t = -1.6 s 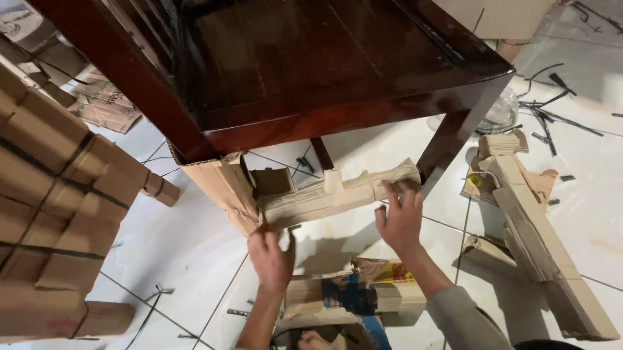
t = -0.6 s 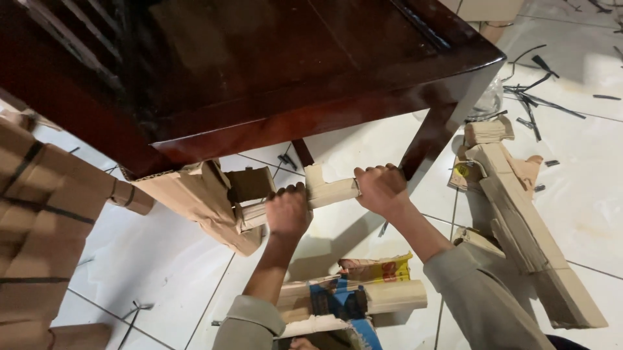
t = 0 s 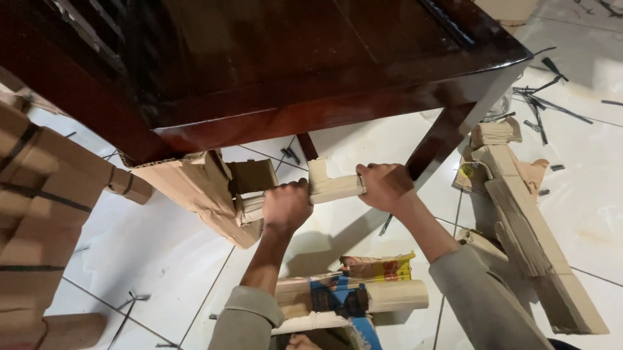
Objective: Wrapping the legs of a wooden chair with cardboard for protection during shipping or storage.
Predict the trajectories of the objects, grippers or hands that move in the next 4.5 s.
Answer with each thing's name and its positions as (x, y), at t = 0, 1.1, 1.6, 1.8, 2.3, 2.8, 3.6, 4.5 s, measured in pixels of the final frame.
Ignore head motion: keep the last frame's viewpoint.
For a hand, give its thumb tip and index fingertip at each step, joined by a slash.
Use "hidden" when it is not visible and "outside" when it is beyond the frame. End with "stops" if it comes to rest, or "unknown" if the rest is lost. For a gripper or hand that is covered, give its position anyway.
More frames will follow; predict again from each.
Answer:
dark wooden chair: (292, 68) (292, 68) (282, 46) (274, 44) (255, 57) (260, 71) (242, 73) (242, 73)
folded cardboard strip with tab: (329, 189) (310, 190) (310, 186) (307, 187) (278, 203) (272, 216) (214, 218) (214, 218)
cardboard sleeve with blue and yellow print: (346, 297) (346, 297) (346, 297) (346, 297) (346, 297) (346, 297) (346, 297) (312, 278)
left hand: (296, 203)/(297, 197) (277, 195)/(277, 184) (255, 190)/(257, 186) (249, 195)/(252, 183) (265, 221)/(232, 185) (302, 207)/(259, 219) (288, 252)/(262, 243) (310, 322)/(297, 281)
right hand: (365, 191)/(363, 177) (374, 201)/(393, 185) (380, 169)/(386, 162) (377, 172)/(386, 174) (354, 210)/(367, 186) (354, 232)/(363, 215) (370, 280)/(367, 244) (381, 272)/(385, 224)

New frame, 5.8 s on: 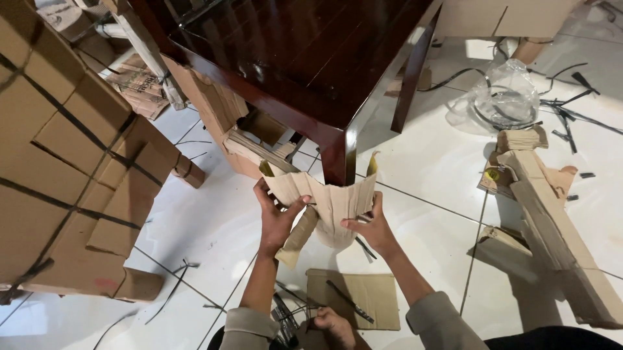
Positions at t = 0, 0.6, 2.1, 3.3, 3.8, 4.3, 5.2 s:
cardboard sleeve with blue and yellow print: (326, 206) (339, 210) (334, 199) stops
left hand: (314, 196)/(273, 175) (289, 239)/(289, 206) (321, 206)/(322, 208) (365, 222)/(340, 198) (362, 225)/(322, 194) (349, 221)/(332, 207) (356, 219)/(330, 201)
right hand: (337, 224)/(362, 192) (337, 220)/(378, 195) (342, 228)/(355, 198) (334, 215)/(346, 192) (335, 218)/(336, 198) (340, 218)/(348, 200) (338, 220)/(348, 203)

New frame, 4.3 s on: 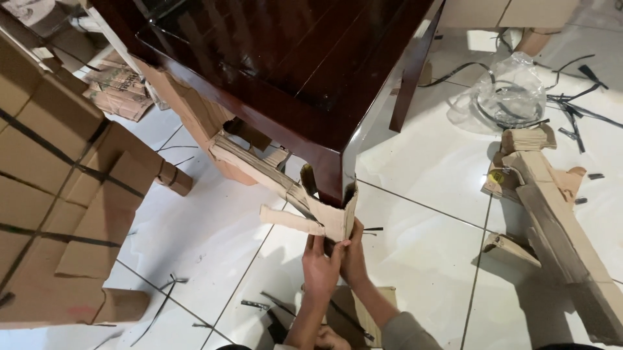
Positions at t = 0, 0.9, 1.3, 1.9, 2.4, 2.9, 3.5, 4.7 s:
left hand: (347, 242)/(328, 226) (354, 238)/(326, 217) (359, 237)/(338, 220) (318, 259)/(309, 261) (358, 221)/(294, 170) (366, 229)/(303, 165) (309, 202)/(296, 191) (294, 193)/(290, 169)
right hand: (336, 238)/(345, 216) (334, 238)/(345, 218) (332, 241)/(348, 216) (350, 254)/(370, 215) (314, 222)/(333, 187) (319, 218)/(344, 175) (314, 221)/(351, 183) (329, 237)/(332, 185)

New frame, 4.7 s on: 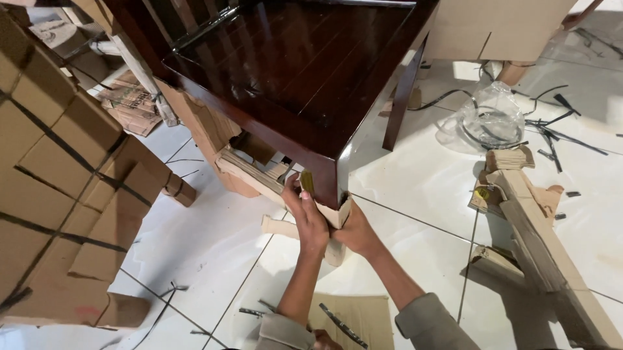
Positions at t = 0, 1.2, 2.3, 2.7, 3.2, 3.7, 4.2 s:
left hand: (302, 192)/(297, 172) (362, 212)/(330, 188) (366, 215)/(347, 190) (363, 222)/(332, 193) (356, 228)/(328, 182) (335, 259)/(308, 247) (348, 220)/(291, 201)
right hand: (331, 236)/(334, 189) (368, 224)/(355, 199) (343, 234)/(366, 180) (327, 221)/(326, 190) (309, 211)/(328, 186) (322, 224)/(344, 189) (332, 224)/(350, 199)

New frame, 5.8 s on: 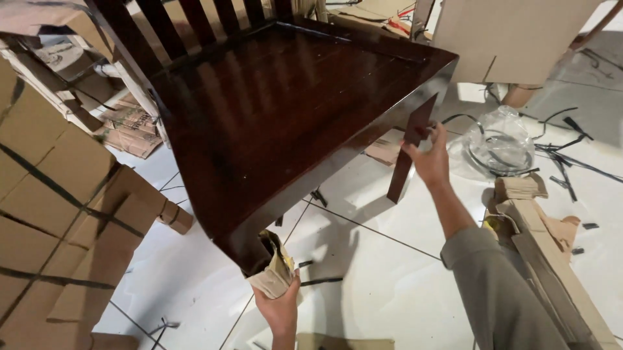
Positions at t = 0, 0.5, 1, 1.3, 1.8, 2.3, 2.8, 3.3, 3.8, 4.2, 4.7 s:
dark wooden chair: (287, 112) (297, 119) (315, 97) (293, 101) (292, 116) stops
cardboard sleeve with blue and yellow print: (274, 274) (256, 278) (216, 225) (202, 211) (192, 220) (210, 226) stops
long plain cardboard sleeve: (555, 280) (555, 280) (555, 280) (555, 280) (555, 280) (540, 292) (528, 283) (424, 291) (412, 287) (394, 265) (397, 262)
left hand: (297, 275)/(266, 265) (276, 285)/(253, 273) (234, 231)/(215, 239) (217, 220)/(192, 214) (211, 243)/(194, 238) (307, 288)/(305, 278) (425, 327)/(411, 291) (413, 332)/(401, 285) (381, 302)/(352, 271) (379, 279)/(349, 267) (379, 279)/(352, 263)
right hand: (401, 144)/(431, 125) (416, 166)/(429, 159) (409, 225)/(431, 227) (374, 244)/(400, 249) (496, 250)/(531, 237) (503, 291)/(549, 268) (460, 294)/(508, 286) (446, 302)/(415, 279) (432, 288)/(423, 271) (436, 254)/(434, 253) (397, 290)/(396, 277)

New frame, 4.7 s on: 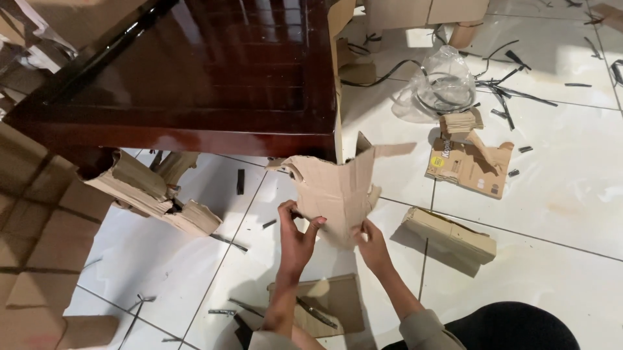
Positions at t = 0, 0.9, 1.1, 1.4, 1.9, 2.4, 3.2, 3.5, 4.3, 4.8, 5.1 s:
long plain cardboard sleeve: (333, 196) (327, 194) (321, 193) (324, 191) (327, 189) (328, 190) (327, 186) (325, 185) (328, 188) (327, 182) (323, 180)
left hand: (326, 218)/(300, 208) (320, 216)/(298, 193) (324, 218)/(290, 196) (343, 226)/(313, 199) (345, 223)/(321, 199) (347, 224)/(326, 199) (355, 226)/(330, 197) (355, 225)/(334, 198) (348, 222)/(336, 208) (342, 217)/(336, 204) (334, 231)/(316, 205)
right hand: (351, 228)/(352, 219) (348, 223)/(372, 203) (344, 215)/(363, 203) (332, 237)/(336, 213) (329, 230)/(330, 215) (333, 227)/(329, 220) (356, 193)/(348, 182) (352, 188)/(345, 178) (357, 198)/(362, 175) (307, 195)/(329, 171) (313, 192)/(329, 170)

